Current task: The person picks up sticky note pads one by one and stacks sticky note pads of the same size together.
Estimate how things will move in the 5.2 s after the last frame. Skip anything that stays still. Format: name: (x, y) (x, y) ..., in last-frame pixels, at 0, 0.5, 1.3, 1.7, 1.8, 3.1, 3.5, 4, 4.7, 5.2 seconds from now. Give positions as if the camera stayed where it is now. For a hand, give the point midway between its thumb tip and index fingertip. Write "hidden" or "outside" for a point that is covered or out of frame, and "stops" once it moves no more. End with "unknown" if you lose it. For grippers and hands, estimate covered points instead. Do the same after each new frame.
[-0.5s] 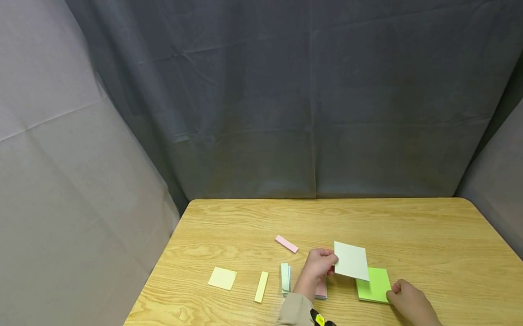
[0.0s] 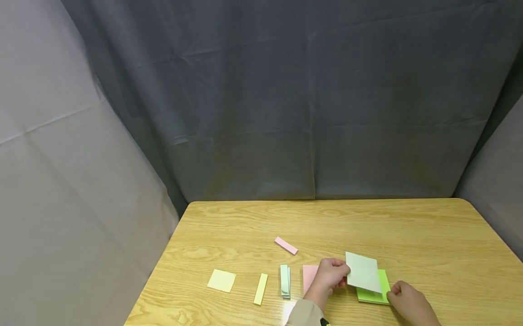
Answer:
large pale green square sticky note pad: (363, 273) (370, 280) stops
left hand: (354, 266) (361, 275) (350, 274) (332, 265) (326, 263) (259, 262) (244, 267) (226, 281) (230, 283) (232, 282)

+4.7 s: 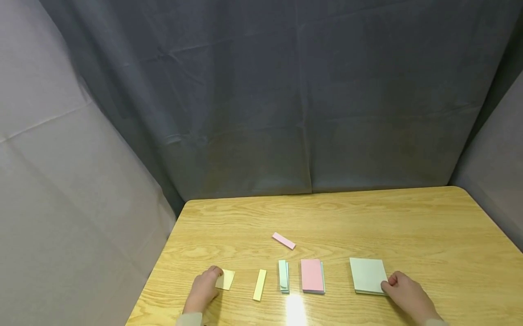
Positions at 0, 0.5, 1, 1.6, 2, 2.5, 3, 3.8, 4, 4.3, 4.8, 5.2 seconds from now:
medium yellow rectangular sticky note pad: (221, 279) (223, 281) (218, 282) (216, 288) (217, 288) (217, 289) (216, 288) (221, 285) (223, 282) (227, 277) (232, 274) (235, 269)
left hand: (229, 280) (232, 279) (227, 282) (225, 285) (225, 288) (221, 286) (216, 289) (221, 287) (222, 285) (229, 279) (234, 272) (237, 268)

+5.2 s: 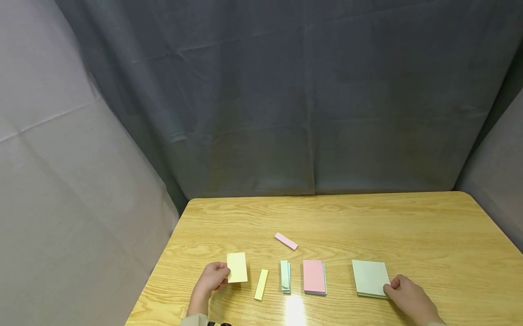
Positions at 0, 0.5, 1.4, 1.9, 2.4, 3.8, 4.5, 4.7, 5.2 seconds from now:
medium yellow rectangular sticky note pad: (237, 267) (243, 262) (257, 256) (266, 256) (277, 256) (296, 260) (310, 266) (312, 270) (313, 274)
left hand: (238, 267) (245, 262) (258, 255) (265, 255) (275, 255) (294, 259) (308, 264) (311, 267) (310, 272)

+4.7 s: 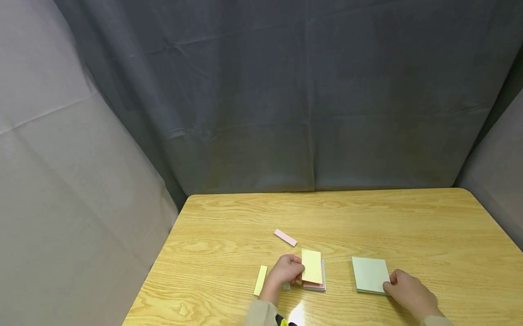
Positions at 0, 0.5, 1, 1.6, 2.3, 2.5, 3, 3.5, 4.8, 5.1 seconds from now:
left hand: (310, 264) (310, 269) (310, 269) (298, 262) (269, 268) (268, 274) (269, 279) (271, 279) (266, 278) (266, 276)

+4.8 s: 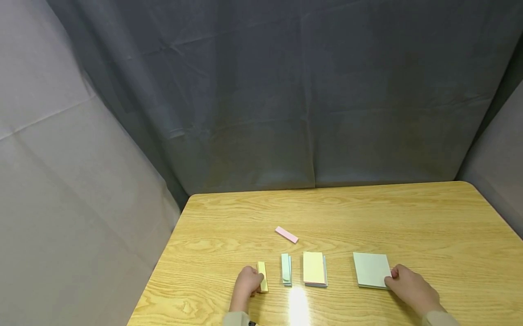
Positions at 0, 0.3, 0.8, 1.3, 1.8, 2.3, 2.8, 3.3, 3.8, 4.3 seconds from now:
narrow yellow sticky note pad: (262, 276) (263, 273) (266, 268) (270, 265) (275, 264) (279, 263) (285, 264) stops
left hand: (268, 275) (268, 273) (272, 267) (275, 265) (280, 262) (284, 262) (289, 263) (288, 262) (291, 261) (293, 264)

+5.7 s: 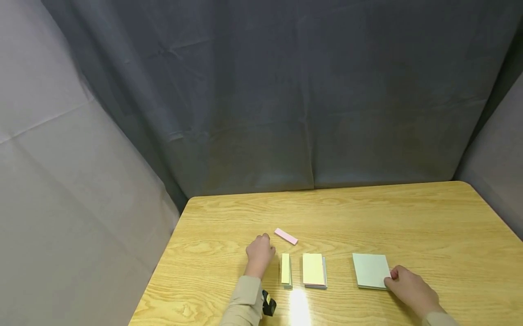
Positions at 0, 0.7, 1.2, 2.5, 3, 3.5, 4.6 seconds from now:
left hand: (279, 243) (290, 229) (296, 231) (295, 235) (293, 236) (289, 236) (287, 238)

